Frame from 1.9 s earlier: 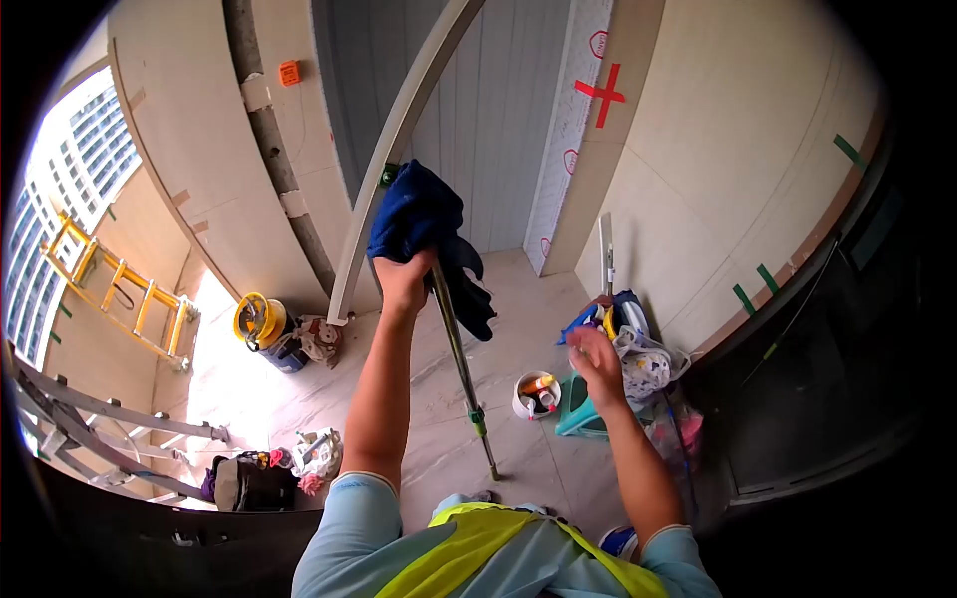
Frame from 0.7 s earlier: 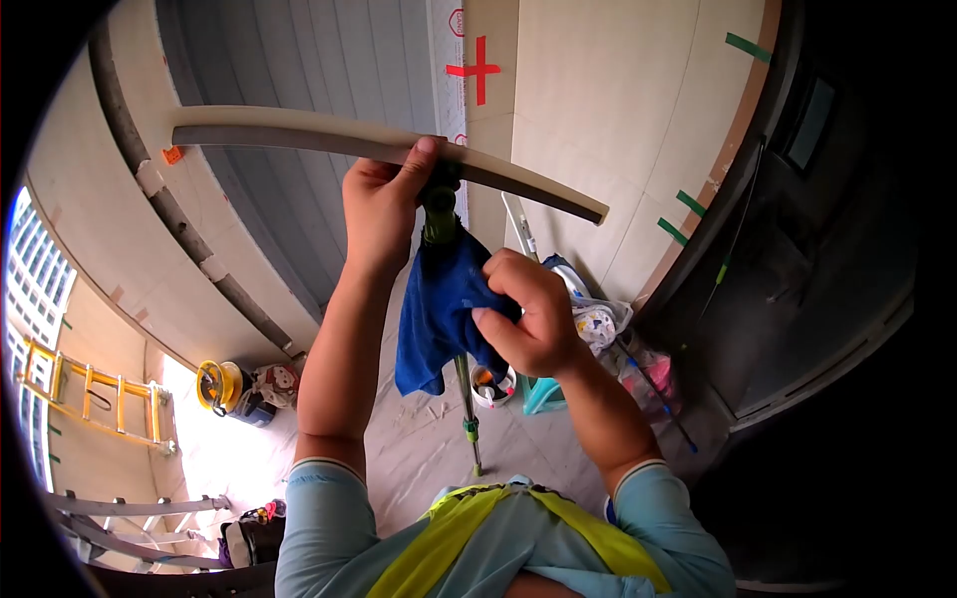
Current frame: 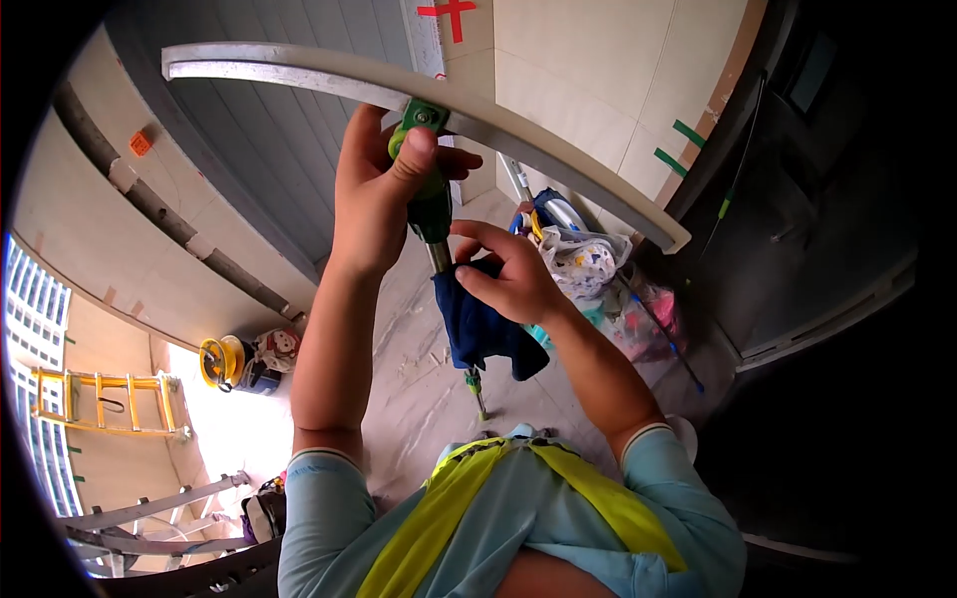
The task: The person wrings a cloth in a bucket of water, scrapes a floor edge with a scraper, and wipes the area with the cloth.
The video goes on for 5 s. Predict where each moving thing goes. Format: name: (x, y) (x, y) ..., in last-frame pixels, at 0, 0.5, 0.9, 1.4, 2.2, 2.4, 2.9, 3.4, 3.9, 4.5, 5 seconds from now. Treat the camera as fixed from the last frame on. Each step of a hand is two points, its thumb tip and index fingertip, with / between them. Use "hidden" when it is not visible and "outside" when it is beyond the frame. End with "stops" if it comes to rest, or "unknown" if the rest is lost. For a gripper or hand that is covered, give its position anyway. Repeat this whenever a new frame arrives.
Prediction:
blue cloth: (481, 326) (472, 374) (525, 345) (570, 380) (620, 332) (669, 319) (794, 265) (786, 278) (750, 266) (785, 258) (701, 340)
long squeegee with green-grip steel pole: (443, 266) (411, 291) (430, 299) (422, 337) (341, 379) (355, 378) (429, 321) (514, 285) (528, 270) (485, 275) (501, 194)
left hand: (422, 123)/(431, 97) (348, 157)/(351, 164) (302, 158)/(314, 155) (68, 190)/(66, 201) (236, 368)/(240, 367) (248, 366)/(253, 364) (316, 339)/(322, 336) (467, 290)/(471, 291) (478, 250)/(474, 252) (453, 249)/(453, 250) (502, 209)/(504, 213)
right hand: (463, 275)/(451, 228) (471, 375)/(475, 352) (467, 350)/(477, 333) (583, 379)/(598, 376) (641, 347)/(631, 342) (681, 326)/(677, 322) (821, 243)/(813, 230) (828, 221)/(821, 211) (782, 238)/(794, 237) (847, 256)/(850, 270) (763, 339)/(757, 347)

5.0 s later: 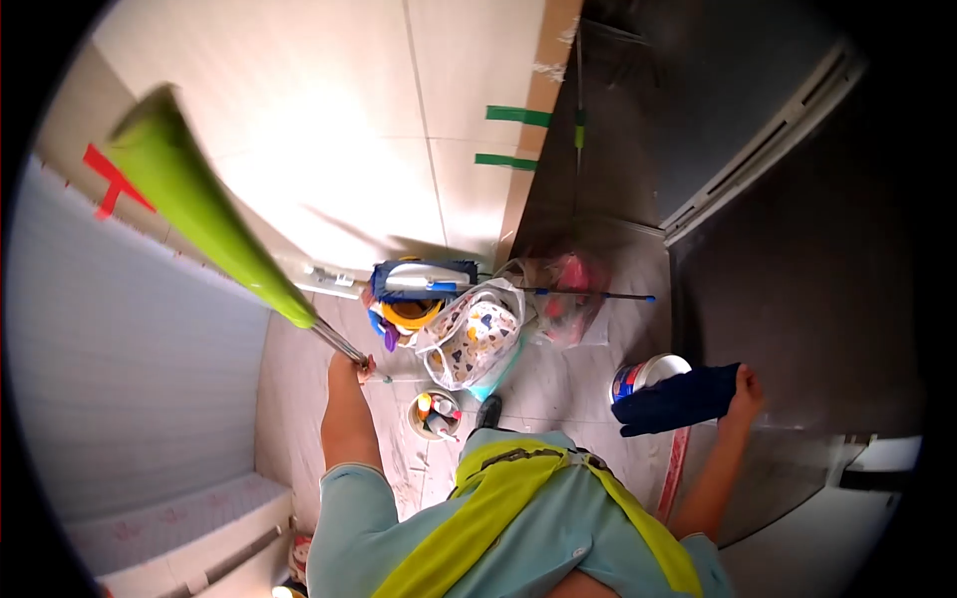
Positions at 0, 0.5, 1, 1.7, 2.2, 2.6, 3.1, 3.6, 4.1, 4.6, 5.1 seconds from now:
blue cloth: (676, 399) (685, 431) (683, 445) (704, 410) (666, 381) (640, 388) (663, 391) (644, 383) (647, 400) (648, 389) (648, 392)
long squeegee with green-grip steel pole: (341, 344) (340, 253) (355, 242) (366, 253) stops
left hand: (356, 356)/(362, 361) (346, 260)/(349, 263) (348, 241)/(357, 240) (553, 264)/(540, 249) (677, 389)/(672, 386) (659, 378)/(642, 377) (652, 388)/(648, 392) (642, 379)/(638, 383) (641, 390)/(636, 394) (655, 369)/(652, 364) (645, 379)/(643, 387)
right hand: (746, 368)/(739, 371) (738, 430)/(734, 429) (732, 453)/(726, 456) (729, 406)/(725, 411) (667, 397)/(672, 397) (637, 393)/(647, 400) (685, 381)/(680, 385) (647, 385)/(658, 395) (663, 392)/(659, 393) (643, 390)/(655, 392) (658, 385)/(656, 390)

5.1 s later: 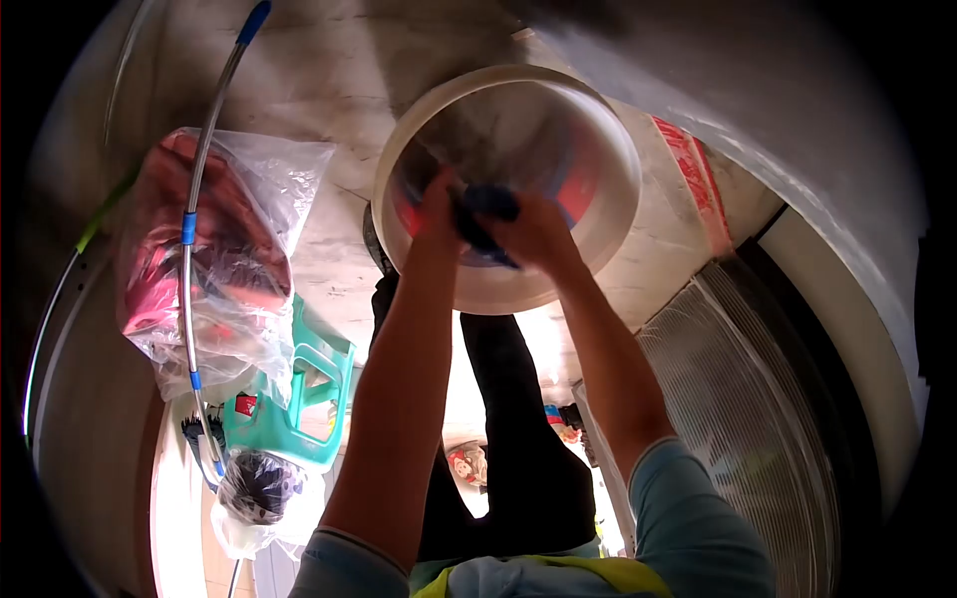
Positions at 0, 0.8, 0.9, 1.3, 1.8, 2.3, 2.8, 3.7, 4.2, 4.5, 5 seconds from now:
blue cloth: (484, 217) (455, 172) (469, 202) (452, 203) (438, 166) (577, 355) (529, 258) (467, 224) (498, 315) (572, 357) (527, 385)
left hand: (453, 164)/(472, 165) (431, 172)/(463, 178) (433, 167)/(461, 168) (438, 188)/(447, 177) (452, 207)/(423, 183) (503, 226)/(533, 227) (513, 216)/(526, 207) (498, 240)/(496, 225) (504, 276)/(545, 261) (518, 310)/(562, 281) (501, 383)/(526, 329)
right hand: (478, 220)/(494, 208) (471, 191)/(481, 185) (475, 225)/(486, 220) (460, 197)/(481, 205) (453, 208)/(458, 204) (632, 486)/(643, 482) (533, 389)/(509, 373) (500, 270)/(494, 256) (520, 337)/(499, 352) (657, 393)/(582, 393) (574, 414)/(591, 419)

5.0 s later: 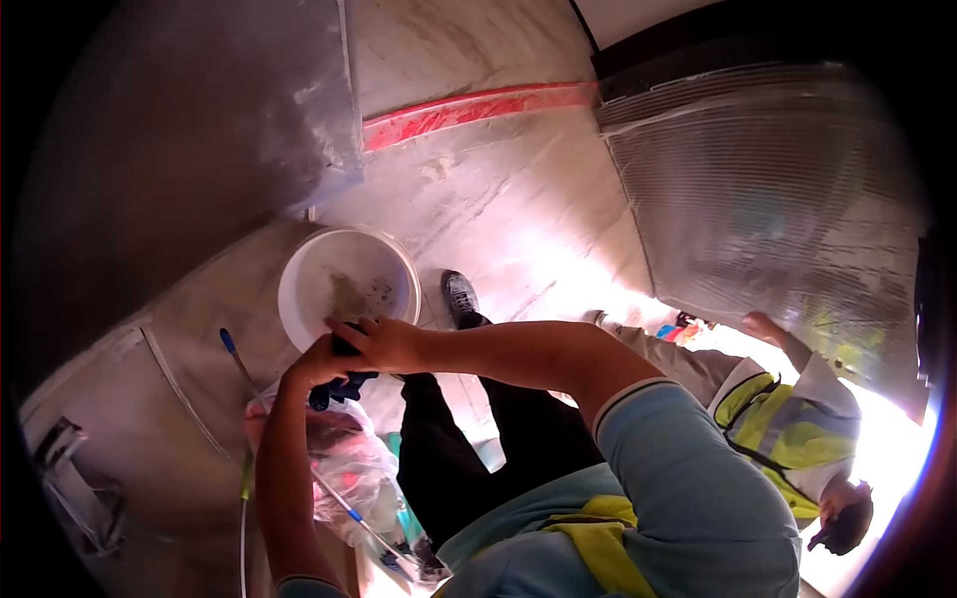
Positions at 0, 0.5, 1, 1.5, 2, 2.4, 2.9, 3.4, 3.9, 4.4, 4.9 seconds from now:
blue cloth: (341, 366) (352, 352) (382, 339) (324, 318) (354, 305) (366, 296) (352, 311) (365, 362) (371, 348) (368, 367) (348, 362)
left hand: (359, 374)/(361, 344) (357, 351)/(351, 342) (356, 350)/(364, 309) (342, 349)/(348, 336) (350, 321)/(339, 301) (343, 312)/(343, 278) (347, 334)/(336, 301) (376, 372)/(366, 348) (346, 336)/(344, 330) (351, 328)/(343, 330) (339, 317)/(319, 309)
right hand: (367, 359)/(336, 358) (371, 370)/(371, 365) (375, 316)/(370, 336) (341, 293)/(300, 310) (369, 302)/(357, 294) (387, 309)/(392, 302) (359, 323)/(355, 280) (384, 340)/(343, 337) (372, 360)/(368, 352) (365, 368)/(354, 371) (354, 369)/(344, 374)

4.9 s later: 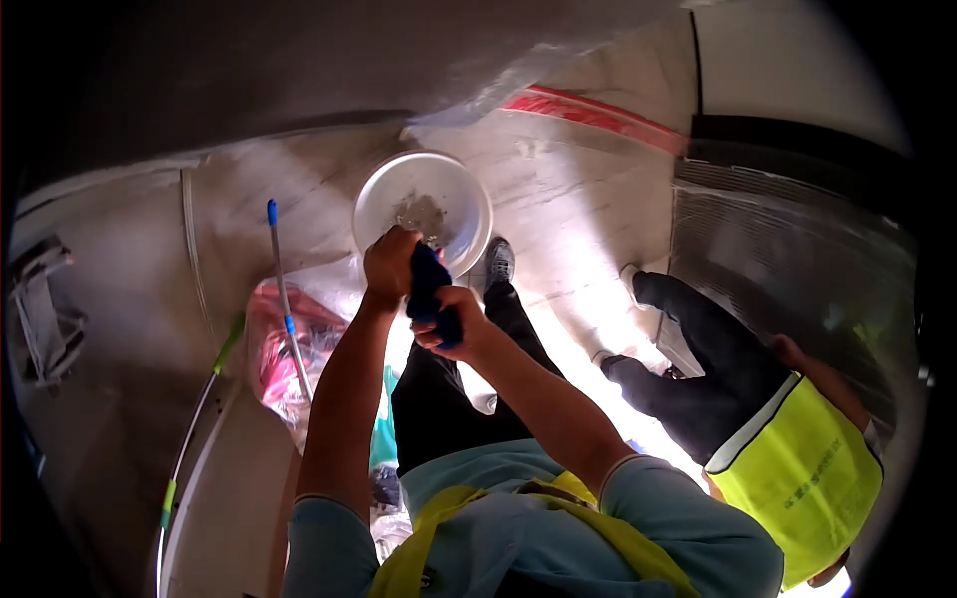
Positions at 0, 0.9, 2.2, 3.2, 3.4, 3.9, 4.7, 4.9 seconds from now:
blue cloth: (429, 292) (463, 328) (392, 539) outside outside (554, 571) (677, 534) (691, 517)
left hand: (430, 250)/(418, 237) (469, 280)/(446, 257) (336, 542)/(333, 465) (483, 571)/(452, 560) (468, 584)/(467, 565) (529, 585)/(542, 569) (695, 528)/(689, 519) (712, 504)/(706, 497)
right hand: (440, 301)/(426, 301) (477, 344)/(448, 345) (406, 576)/(422, 540) outside outside (487, 588)/(477, 582) (662, 548)/(654, 546) (665, 547)/(663, 542)

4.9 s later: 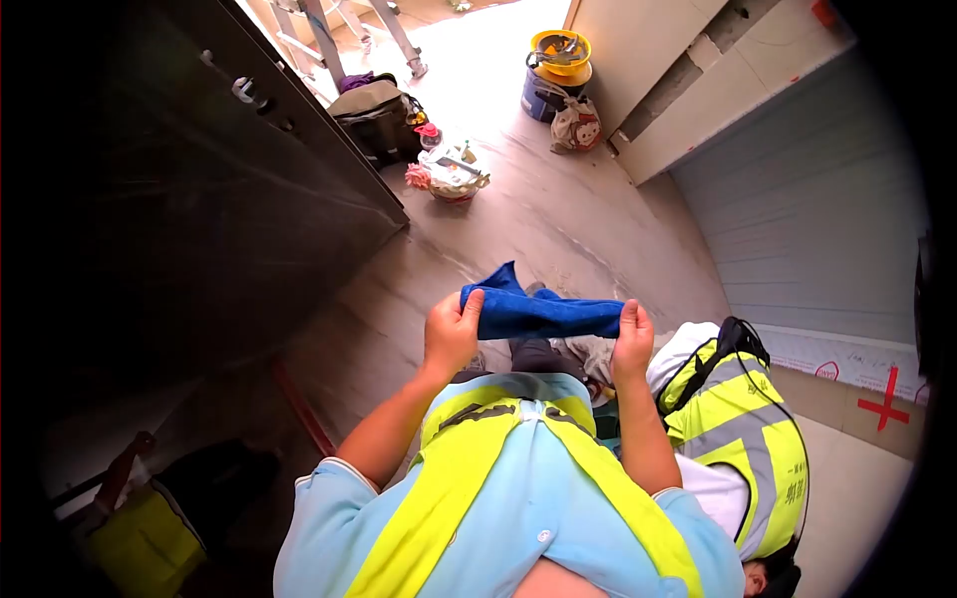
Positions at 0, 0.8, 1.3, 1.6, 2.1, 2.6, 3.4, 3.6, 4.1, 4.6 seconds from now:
blue cloth: (535, 311) (573, 116) (579, 50) (522, 51) (533, 41) (547, 113) (555, 255) (540, 301) (596, 336) (707, 325)
left hand: (481, 293)/(477, 309) (451, 160)/(458, 167) (437, 187)/(446, 209) (489, 183)/(486, 197) (661, 165)/(656, 173) (667, 181)/(660, 182) (647, 178)/(641, 176) (622, 189)/(612, 190) (647, 191)/(646, 190) (733, 290)/(725, 284)
right hand: (632, 301)/(617, 322) (594, 109)/(598, 114) (577, 50)/(595, 49) (551, 46)/(557, 42) (539, 38)/(532, 31) (563, 91)/(549, 82) (553, 242)/(529, 250) (543, 289)/(521, 298) (589, 342)/(578, 347) (711, 330)/(699, 329)

